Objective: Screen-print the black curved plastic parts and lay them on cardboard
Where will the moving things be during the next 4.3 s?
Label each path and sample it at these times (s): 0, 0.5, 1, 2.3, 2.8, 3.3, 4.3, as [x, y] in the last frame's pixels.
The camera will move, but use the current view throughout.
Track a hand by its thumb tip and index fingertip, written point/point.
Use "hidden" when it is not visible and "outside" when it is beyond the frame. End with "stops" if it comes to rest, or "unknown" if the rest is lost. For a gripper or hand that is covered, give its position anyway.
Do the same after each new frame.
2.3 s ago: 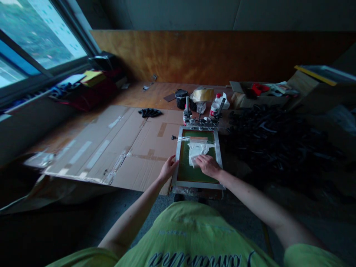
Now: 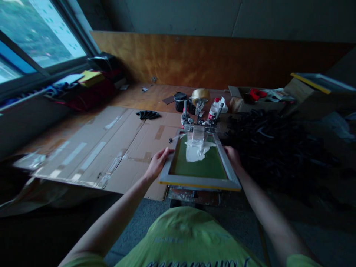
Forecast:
aluminium printing screen with green mesh: [199, 157] [196, 162] [196, 161] [205, 120] [205, 120] [199, 159] [197, 161]
small ink squeegee: [198, 134] [195, 161] [195, 166] hidden hidden [198, 136] [196, 164]
black curved plastic part: hidden hidden hidden [226, 152] [194, 161] hidden hidden
left hand: [169, 148]/[174, 150] [176, 163]/[174, 159] [177, 163]/[174, 159] unknown
right hand: [216, 148]/[215, 147] [198, 162]/[196, 164] [195, 166]/[193, 165] [230, 157]/[225, 155] [199, 161]/[195, 159] [221, 143]/[218, 143] [194, 166]/[194, 164]

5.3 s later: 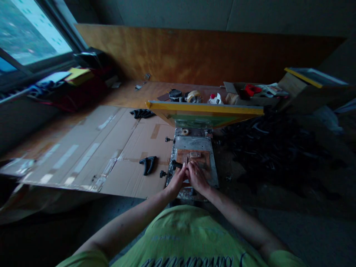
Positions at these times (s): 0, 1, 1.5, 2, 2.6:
aluminium printing screen with green mesh: [199, 116] [199, 116] [202, 121] [194, 160] [194, 160]
small ink squeegee: hidden hidden hidden [194, 143] [190, 167]
black curved plastic part: [178, 165] hidden hidden [139, 167] [139, 167]
right hand: [185, 167]/[185, 168] [234, 154]/[228, 151] [197, 161]/[191, 159] [195, 147]/[195, 141] [194, 166]/[191, 166]

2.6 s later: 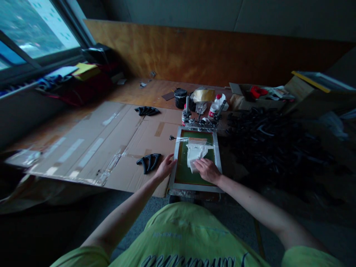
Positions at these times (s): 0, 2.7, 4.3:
aluminium printing screen with green mesh: [197, 159] [200, 156] [206, 132]
small ink squeegee: [194, 165] [203, 114] [203, 114]
left hand: [177, 159]/[175, 155] [171, 147]/[176, 149] [164, 122]/[175, 125]
right hand: [198, 165]/[195, 165] [221, 146]/[218, 148] unknown

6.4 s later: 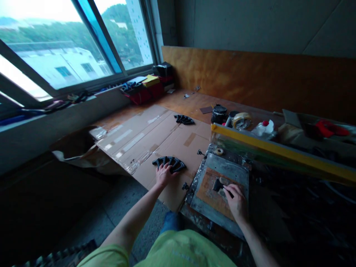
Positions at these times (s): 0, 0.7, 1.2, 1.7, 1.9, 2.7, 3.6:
aluminium printing screen with green mesh: [270, 154] [270, 154] [270, 154] [249, 145] [224, 175] [221, 184] [243, 168]
small ink squeegee: [245, 141] [245, 141] [245, 141] [241, 158] [239, 166] [230, 200] [249, 151]
black curved plastic part: [180, 166] [184, 129] stops
black curved plastic part: [175, 164] [181, 127] stops
black curved plastic part: [170, 162] [176, 124] [178, 127] stops
black curved plastic part: [165, 161] [173, 123] [175, 126] stops
black curved plastic part: [158, 162] [169, 125] stops
black curved plastic part: [220, 186] [209, 170] [213, 172] [226, 188] hidden hidden [183, 173]
left hand: [177, 172]/[172, 166] [181, 133]/[179, 129] [186, 132]/[185, 129] [209, 131]/[213, 138] [202, 160]/[205, 163] [199, 184]/[197, 177] [202, 145]/[209, 149]
right hand: [225, 189]/[223, 188] [225, 188]/[227, 190] [219, 186]/[219, 181] [210, 201]/[211, 186] [253, 195]/[250, 189] [227, 196]/[224, 198] unknown

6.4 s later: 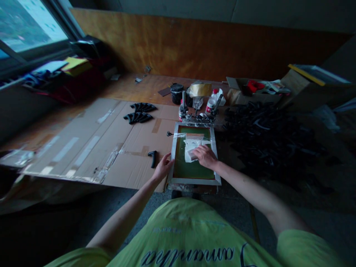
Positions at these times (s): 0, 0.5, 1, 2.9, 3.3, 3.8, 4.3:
aluminium printing screen with green mesh: [194, 153] [198, 150] [203, 108] [197, 154] [195, 154] [195, 154] [206, 123]
small ink squeegee: [194, 154] [197, 129] [197, 129] [197, 129] [194, 154] [196, 154] [199, 110]
black curved plastic part: hidden hidden [194, 148] [147, 158] stops
left hand: [174, 160]/[172, 155] [166, 143]/[172, 145] [181, 139]/[185, 144] [172, 150]/[173, 147] [175, 157]/[173, 152] [174, 157]/[172, 151] [161, 115]/[171, 119]
right hand: [198, 156]/[195, 157] [211, 122]/[213, 116] [196, 153]/[199, 154] [215, 137]/[215, 133] [199, 155]/[195, 157] [195, 156]/[193, 154] [206, 145]/[210, 147]

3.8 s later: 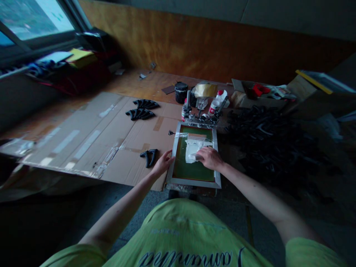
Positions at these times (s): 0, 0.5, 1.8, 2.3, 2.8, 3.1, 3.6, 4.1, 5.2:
aluminium printing screen with green mesh: [195, 154] [208, 124] [211, 107] [208, 107] [197, 155] [194, 154] [194, 154] [197, 153] [210, 109]
small ink squeegee: [198, 156] [204, 111] [204, 111] [204, 111] [204, 111] [198, 138] [196, 153] [199, 130] hidden
black curved plastic part: hidden [195, 155] [143, 158] stops
black curved plastic part: hidden hidden [242, 163] [195, 156] hidden hidden hidden hidden [131, 165]
left hand: [175, 157]/[173, 150] [165, 113]/[175, 118] [146, 155]/[141, 166] [165, 101]/[176, 105] [170, 154]/[172, 152] [173, 160]/[171, 155] [174, 160]/[173, 156] [171, 151]/[172, 149] [139, 160]/[142, 167]
right hand: [196, 157]/[194, 155] [207, 147]/[211, 148] [239, 166]/[240, 167] [198, 156]/[194, 155] [217, 149]/[216, 149] [198, 142]/[199, 133] [198, 157]/[197, 158] [206, 126]/[209, 117] [227, 162]/[232, 156]

